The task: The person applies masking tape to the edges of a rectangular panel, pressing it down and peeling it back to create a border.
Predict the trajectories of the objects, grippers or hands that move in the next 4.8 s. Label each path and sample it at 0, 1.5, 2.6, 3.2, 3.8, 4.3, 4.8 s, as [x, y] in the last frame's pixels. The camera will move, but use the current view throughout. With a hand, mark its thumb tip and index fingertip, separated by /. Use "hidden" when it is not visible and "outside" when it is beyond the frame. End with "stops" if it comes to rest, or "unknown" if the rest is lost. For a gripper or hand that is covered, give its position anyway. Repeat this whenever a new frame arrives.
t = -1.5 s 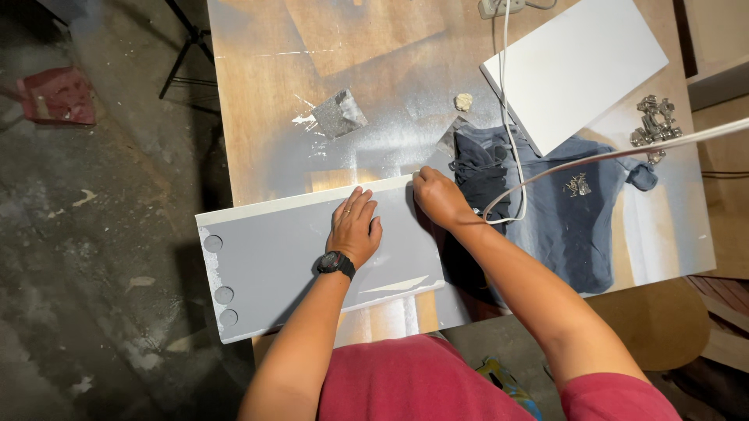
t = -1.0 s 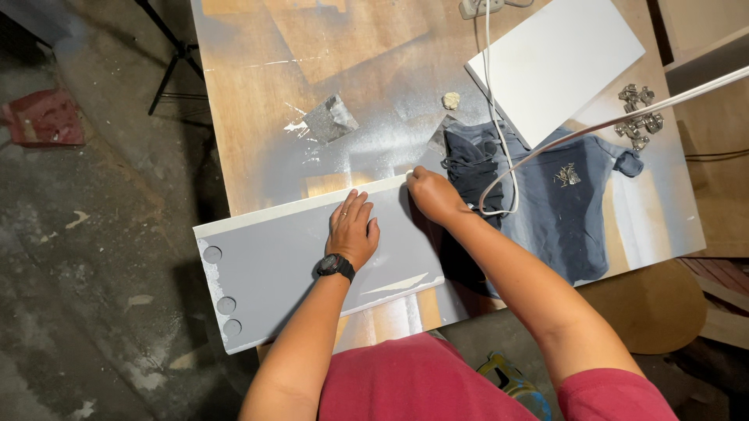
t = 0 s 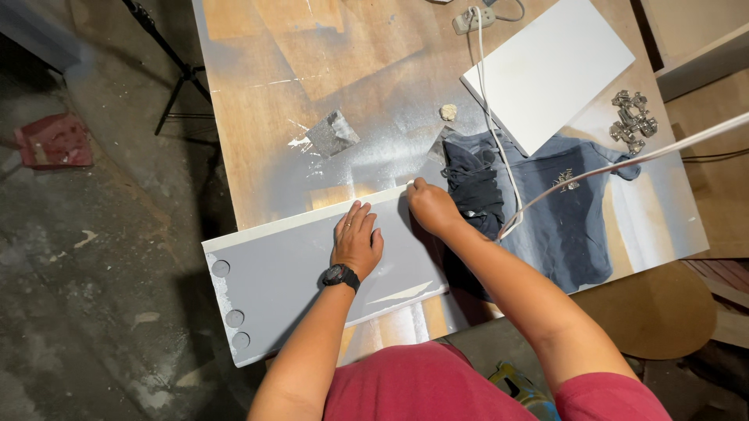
left hand: [378, 230]/[374, 216] [376, 230]/[374, 217] [391, 208]/[391, 201] [405, 179]/[398, 185] [410, 176]/[405, 183] [414, 173]/[411, 180] [418, 182]/[414, 184]
right hand: [418, 195]/[418, 201] [420, 174]/[418, 178] [443, 187]/[435, 184] [427, 225]/[421, 222] stops

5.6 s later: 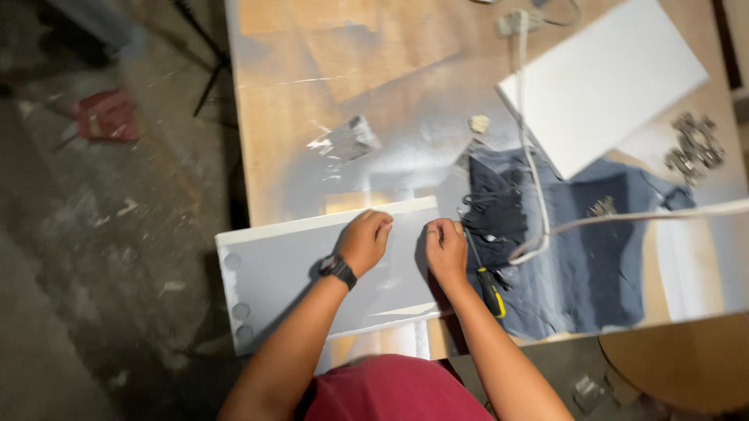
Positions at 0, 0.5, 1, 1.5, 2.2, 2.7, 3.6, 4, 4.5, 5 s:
gray rectangular panel with three holes: [337, 274] [337, 274] [337, 274] [337, 274] [337, 274] [337, 274] [337, 274] [333, 273] [348, 266] [355, 270]
left hand: [389, 224]/[391, 222] [229, 292]/[229, 284] [228, 258]/[229, 242] [221, 261]/[227, 241] [230, 261]/[235, 242] [216, 261]/[226, 241] [226, 260]/[225, 241] [222, 263]/[225, 240] [251, 257]/[252, 240] [263, 220]/[267, 201]
right hand: [435, 228]/[433, 228] [301, 264]/[300, 265] [227, 248]/[226, 244] [227, 245]/[231, 240] [228, 244]/[225, 239] [232, 248]/[232, 243] [222, 243]/[225, 242] [224, 242]/[226, 238] [433, 266]/[432, 255] [463, 315]/[461, 304]

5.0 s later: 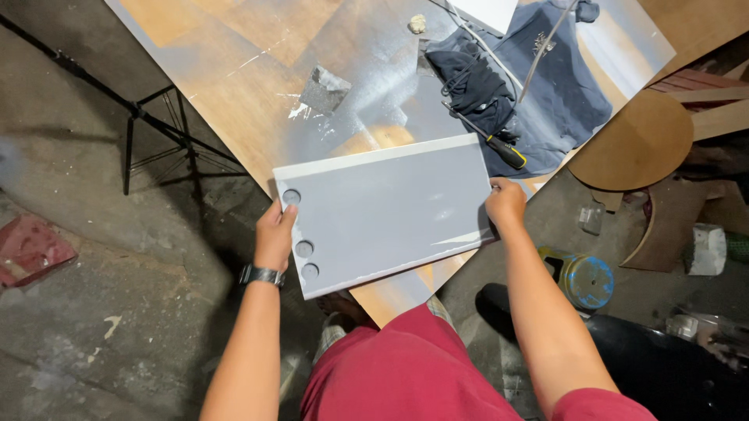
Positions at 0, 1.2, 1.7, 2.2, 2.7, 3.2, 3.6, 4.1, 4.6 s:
gray rectangular panel with three holes: [386, 214] [403, 206] stops
left hand: [295, 203]/[283, 189] [335, 234]/[331, 221] [329, 263]/[324, 221] [324, 247]/[328, 225] [321, 243]/[325, 222] [322, 248]/[329, 226] [315, 245]/[325, 224] stops
right hand: [497, 187]/[489, 182] [317, 186]/[312, 180] [298, 177]/[299, 175] [295, 177]/[295, 176] [306, 168]/[307, 168] [304, 182]/[302, 179] [305, 182]/[308, 175] [303, 183]/[306, 181] [303, 175]/[307, 173]

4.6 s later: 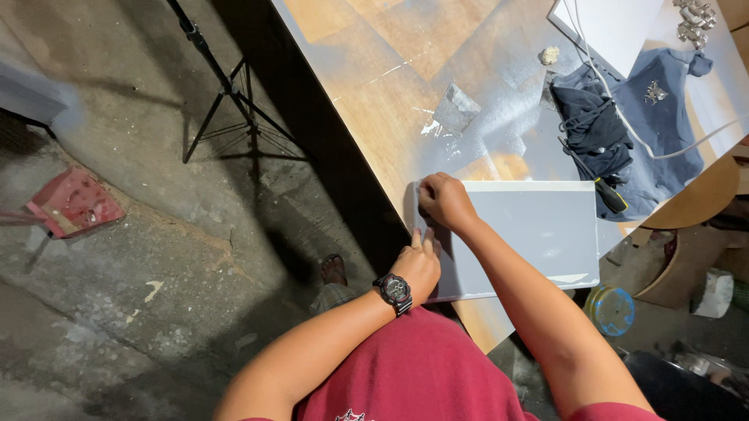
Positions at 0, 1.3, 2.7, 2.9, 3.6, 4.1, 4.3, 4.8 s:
right hand: [422, 192]/[425, 191] [421, 185]/[425, 186] [419, 175]/[419, 180] [417, 175]/[416, 180] [421, 185]/[423, 179] [412, 189]/[426, 170] [412, 185]/[422, 180] [420, 180]/[426, 182]

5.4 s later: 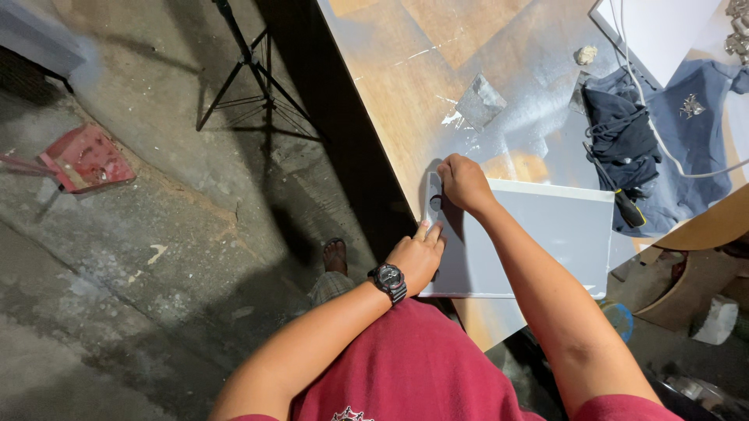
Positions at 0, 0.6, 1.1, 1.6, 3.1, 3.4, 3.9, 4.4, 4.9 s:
cream masking tape strip: [523, 187] [524, 187] [526, 187] [528, 186] [539, 187] [527, 190] [532, 190] [531, 179] [541, 181]
left hand: [429, 254]/[441, 239] [432, 258]/[442, 235] [431, 262]/[441, 236] [429, 262]/[441, 235] [473, 183]/[477, 171] [456, 175]/[471, 168] [457, 176]/[470, 169] [467, 186]/[472, 171] [469, 187]/[472, 171]
right hand: [442, 166]/[445, 173] [451, 161]/[450, 168] [458, 158]/[455, 164] [473, 156]/[466, 163] [461, 182]/[461, 184] [466, 182]/[469, 191] [482, 180]/[484, 188] [515, 176]/[516, 182] [545, 179]/[546, 184]

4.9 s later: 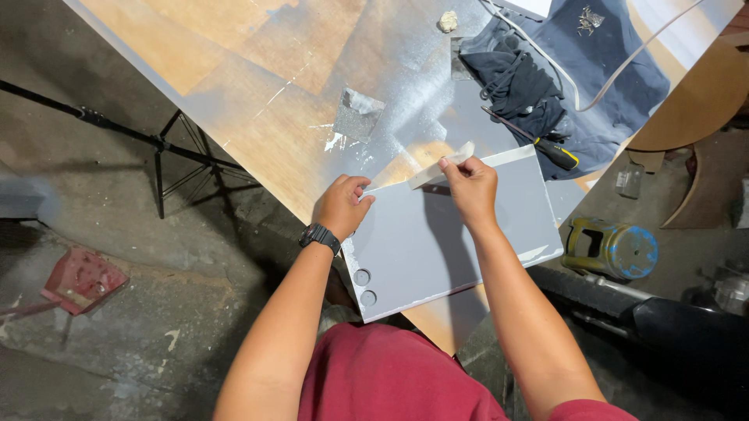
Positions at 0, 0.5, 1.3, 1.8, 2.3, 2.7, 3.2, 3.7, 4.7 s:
cream masking tape strip: [445, 166] [479, 160] [463, 147] [435, 160] [428, 167] [408, 155] [421, 158] [429, 163] [432, 156]
left hand: [370, 202]/[368, 186] [371, 201]/[368, 186] [422, 190]/[429, 170] [447, 171]/[440, 178] [446, 177]/[438, 177] [441, 163]/[426, 169] [444, 177]/[444, 172] [437, 181]/[441, 175] [455, 165]/[452, 165]
right hand: [447, 162]/[450, 167] [496, 151]/[498, 156] [455, 146]/[463, 149] [497, 121]/[489, 122] [460, 187]/[459, 175] [456, 174]/[452, 173] [455, 166]/[457, 170] [465, 171]/[459, 170] [466, 159]/[462, 162]

